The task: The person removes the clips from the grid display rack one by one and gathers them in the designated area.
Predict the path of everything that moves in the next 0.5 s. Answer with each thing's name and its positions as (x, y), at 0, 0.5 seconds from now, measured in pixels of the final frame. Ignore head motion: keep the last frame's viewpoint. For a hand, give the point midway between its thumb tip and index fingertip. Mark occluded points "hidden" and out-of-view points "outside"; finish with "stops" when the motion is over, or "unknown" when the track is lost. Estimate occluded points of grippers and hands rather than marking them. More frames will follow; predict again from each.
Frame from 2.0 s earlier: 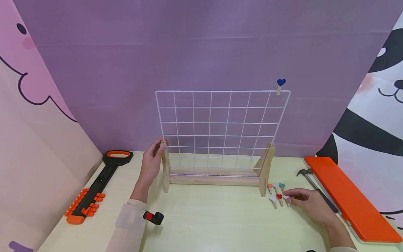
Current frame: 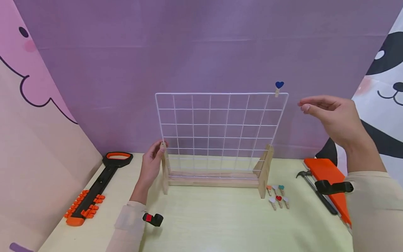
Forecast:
right hand: (305, 105) (293, 87)

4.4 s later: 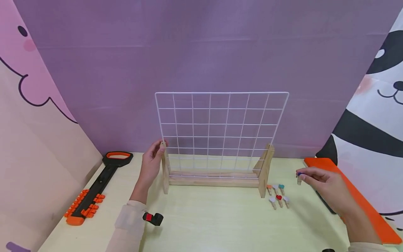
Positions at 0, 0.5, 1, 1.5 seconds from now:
blue heart clip: (299, 177) (297, 196) (296, 203) (295, 202)
right hand: (303, 173) (299, 190) (297, 196) (295, 197)

